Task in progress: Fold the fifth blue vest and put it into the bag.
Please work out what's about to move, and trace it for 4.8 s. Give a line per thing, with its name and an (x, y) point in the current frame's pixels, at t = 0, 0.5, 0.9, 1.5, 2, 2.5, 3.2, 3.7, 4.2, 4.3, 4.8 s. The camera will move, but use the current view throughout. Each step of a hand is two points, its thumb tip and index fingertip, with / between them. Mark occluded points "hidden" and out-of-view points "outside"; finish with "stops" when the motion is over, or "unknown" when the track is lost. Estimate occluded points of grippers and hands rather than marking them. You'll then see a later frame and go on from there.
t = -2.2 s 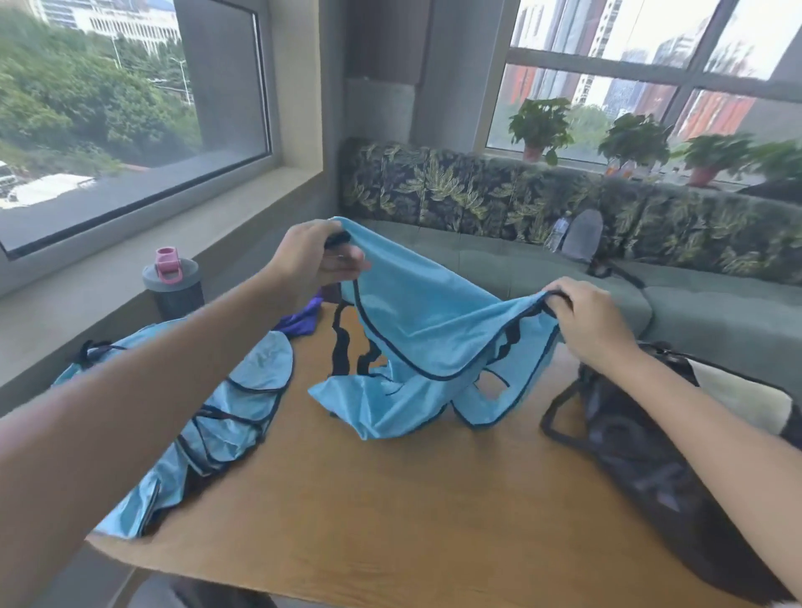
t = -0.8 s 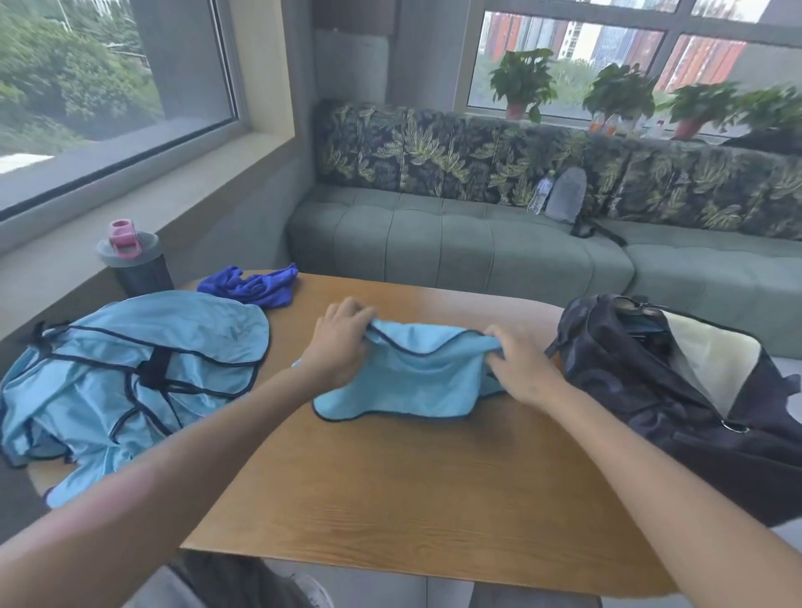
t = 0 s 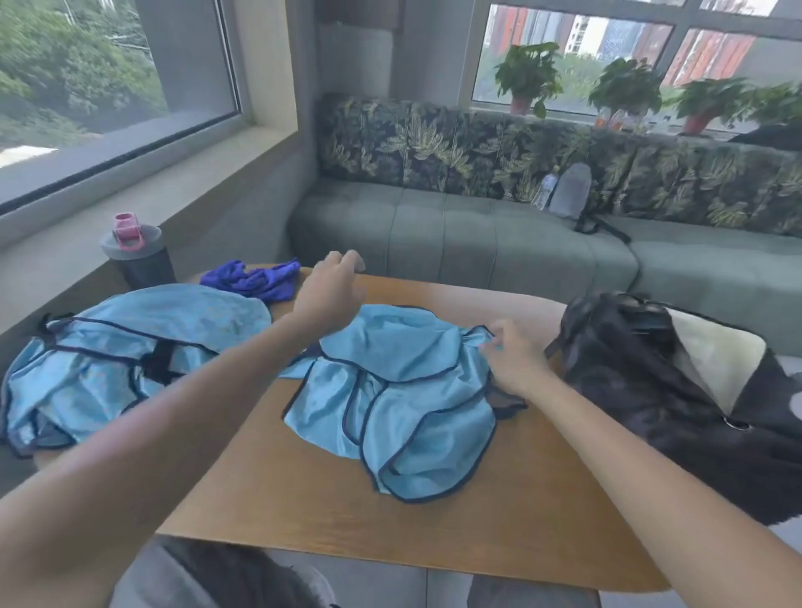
light blue vest with dark trim: (403, 389) (392, 388) (386, 396) (374, 446) (374, 506) outside outside outside outside outside outside
left hand: (357, 288)/(355, 274) (308, 399)/(283, 417) (296, 411)/(278, 436) (275, 443)/(314, 463) (290, 546)/(308, 540) (233, 504)/(243, 519) unknown
right hand: (488, 344)/(491, 338) (393, 445)/(409, 452) (401, 450)/(407, 432) (477, 504)/(466, 470) (464, 590)/(451, 546) (645, 507)/(616, 505) unknown

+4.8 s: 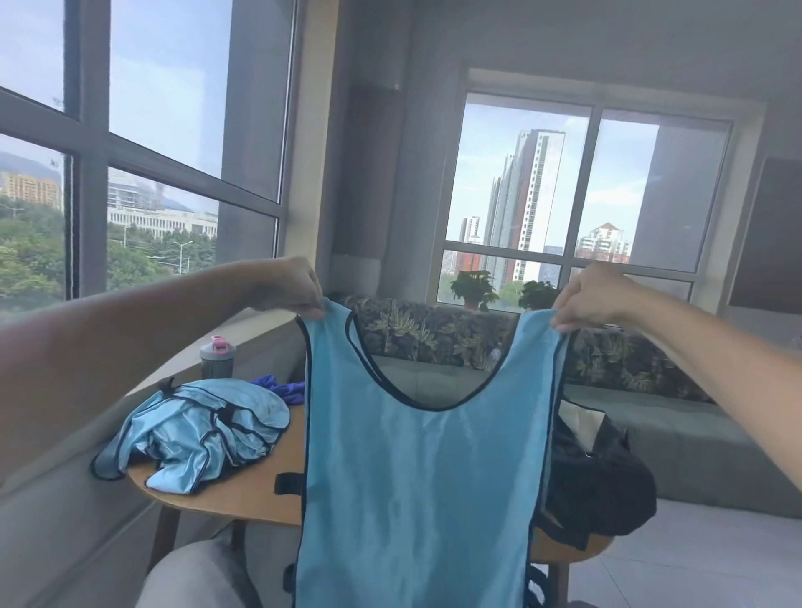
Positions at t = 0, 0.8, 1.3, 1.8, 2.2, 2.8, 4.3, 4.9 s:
light blue vest with dark trim: (424, 495) (389, 516) (397, 499) (393, 540) (391, 544) (393, 502) (397, 479) (395, 464)
left hand: (317, 313)/(302, 316) (307, 349)/(332, 344) (329, 376)/(344, 374) (340, 438)/(337, 431) (357, 467)/(354, 457) (374, 421)/(372, 408) (363, 464)/(360, 449) (317, 471)/(291, 467)
right hand: (559, 327)/(560, 320) (531, 378)/(519, 369) (498, 414)/(484, 397) (464, 453)/(458, 449) (443, 462)/(450, 454) (420, 426)/(423, 417) (442, 473)/(452, 464) (483, 504)/(490, 492)

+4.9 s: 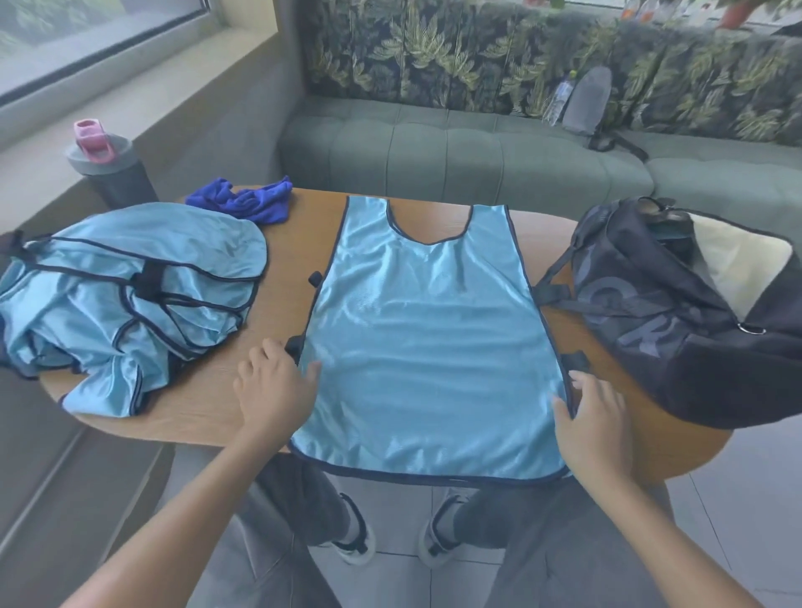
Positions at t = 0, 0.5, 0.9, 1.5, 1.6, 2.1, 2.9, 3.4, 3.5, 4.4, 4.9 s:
light blue vest with dark trim: (429, 345) (433, 350) (431, 351) (421, 347) (421, 348) (416, 353) (420, 363) (414, 380) (415, 393) (421, 365) (425, 328)
left hand: (313, 360)/(274, 353) (338, 370)/(337, 371) (332, 371)/(309, 386) (287, 415)/(281, 395) (284, 416)/(279, 394) (283, 423)/(270, 395) (271, 449)/(303, 435) (261, 383)/(264, 398) (252, 380)/(255, 394) (293, 275)/(290, 287) (328, 234)/(324, 242)
right hand: (558, 400)/(570, 381) (547, 406)/(558, 416) (548, 406)/(554, 411) (561, 415)/(574, 417) (565, 420)/(581, 417) (550, 453)/(547, 406) (590, 486)/(540, 442) (587, 408)/(577, 413) (589, 405)/(578, 412) (587, 306)/(581, 305) (542, 247)/(538, 251)

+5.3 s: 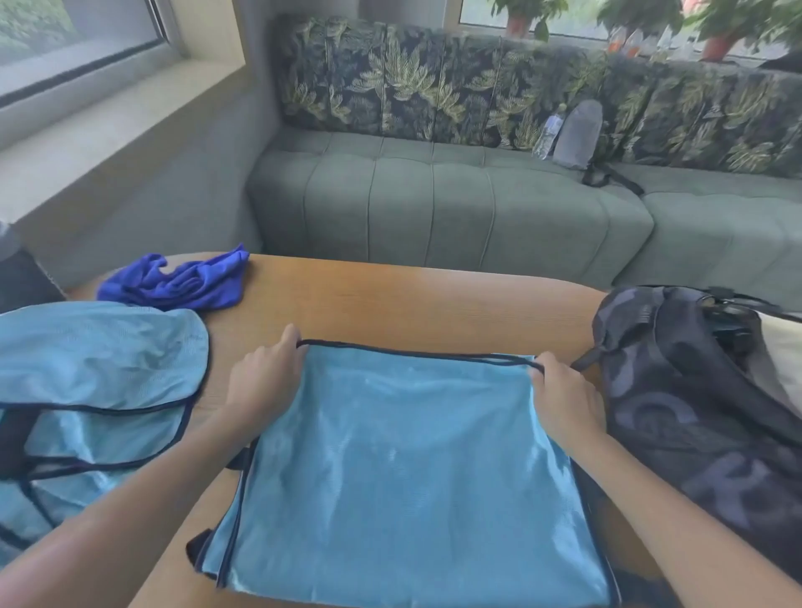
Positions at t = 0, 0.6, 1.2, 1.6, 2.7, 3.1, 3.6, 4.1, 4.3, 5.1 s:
light blue vest with dark trim: (414, 474) (412, 467) (421, 268) (396, 380) (394, 468) (422, 482) (420, 507) (415, 512) (412, 513) (412, 525)
left hand: (303, 344)/(289, 353) (306, 346)/(302, 339) (240, 181)/(249, 168) (200, 419)/(212, 411) (209, 476)/(255, 467) outside (252, 599)/(267, 588) outside outside outside
right hand: (536, 367)/(539, 374) (534, 358)/(528, 355) (626, 187)/(612, 183) (594, 430)/(581, 416) (564, 488)/(549, 466) (554, 408)/(534, 385) (452, 573)/(427, 545) outside/(442, 570) outside/(445, 569) outside/(445, 564)

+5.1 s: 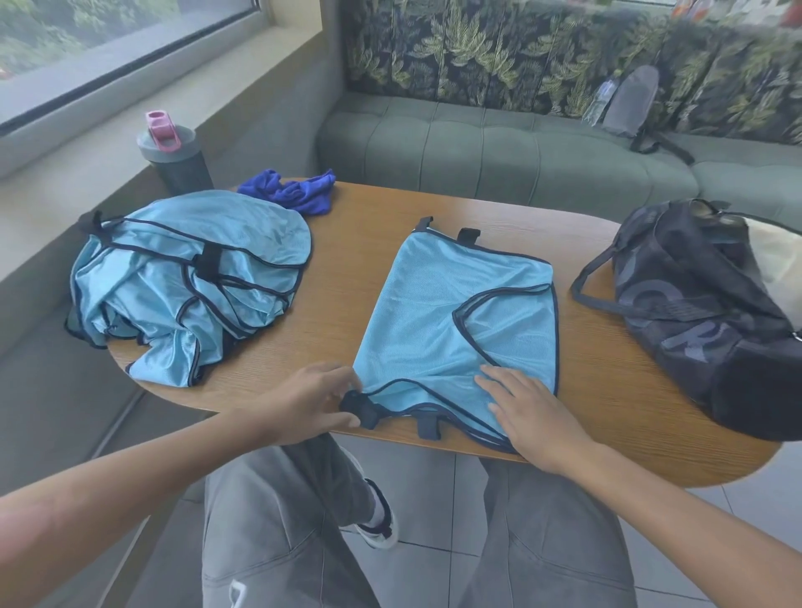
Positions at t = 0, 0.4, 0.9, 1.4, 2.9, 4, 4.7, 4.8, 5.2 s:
light blue vest with dark trim: (460, 335) (457, 335) (458, 348) (464, 356) (454, 333) (433, 350) (435, 369) (435, 375) (440, 366)
left hand: (356, 422)/(356, 396) (338, 406)/(337, 399) (355, 440)/(377, 408) (364, 407)/(366, 403) (425, 341)/(391, 315) (386, 342)/(405, 329) (353, 442)/(400, 400) (353, 444)/(401, 411) (378, 416)/(403, 410)
right hand: (492, 401)/(479, 372) (493, 433)/(478, 389) (536, 469)/(525, 416) (573, 439)/(552, 425) (447, 308)/(428, 300) (476, 320)/(481, 299) (497, 487)/(472, 386) (499, 466)/(474, 392) (504, 440)/(481, 403)

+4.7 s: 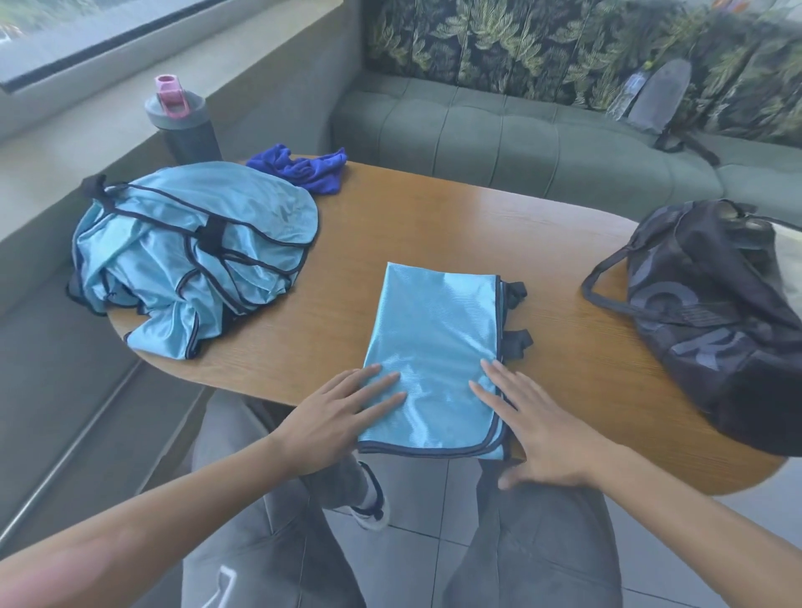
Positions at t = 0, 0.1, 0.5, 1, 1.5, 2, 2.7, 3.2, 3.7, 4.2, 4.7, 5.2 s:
light blue vest with dark trim: (436, 359) (436, 365) (441, 357) (442, 338) (446, 332) (453, 334) (466, 344) (466, 342) (455, 336) (447, 334) (452, 333) (441, 332)
left hand: (348, 426)/(398, 388) (348, 429)/(399, 399) (374, 403)/(401, 398) (389, 295)/(382, 332) (404, 279)/(388, 292) (442, 319)/(449, 288) (420, 338)/(417, 322) (446, 338)/(459, 316) (451, 336)/(463, 305) (460, 342)/(460, 303) (453, 345)/(448, 298) (424, 385)/(431, 335)
right hand: (491, 483)/(473, 378) (494, 461)/(474, 385) (501, 436)/(481, 397) (498, 345)/(495, 351) (494, 312)/(502, 332) (496, 318)/(509, 335) (505, 342)/(510, 328) (466, 411)/(504, 343) (508, 395)/(504, 348) (483, 382)/(488, 328) (493, 382)/(511, 327) (466, 367)/(465, 323)

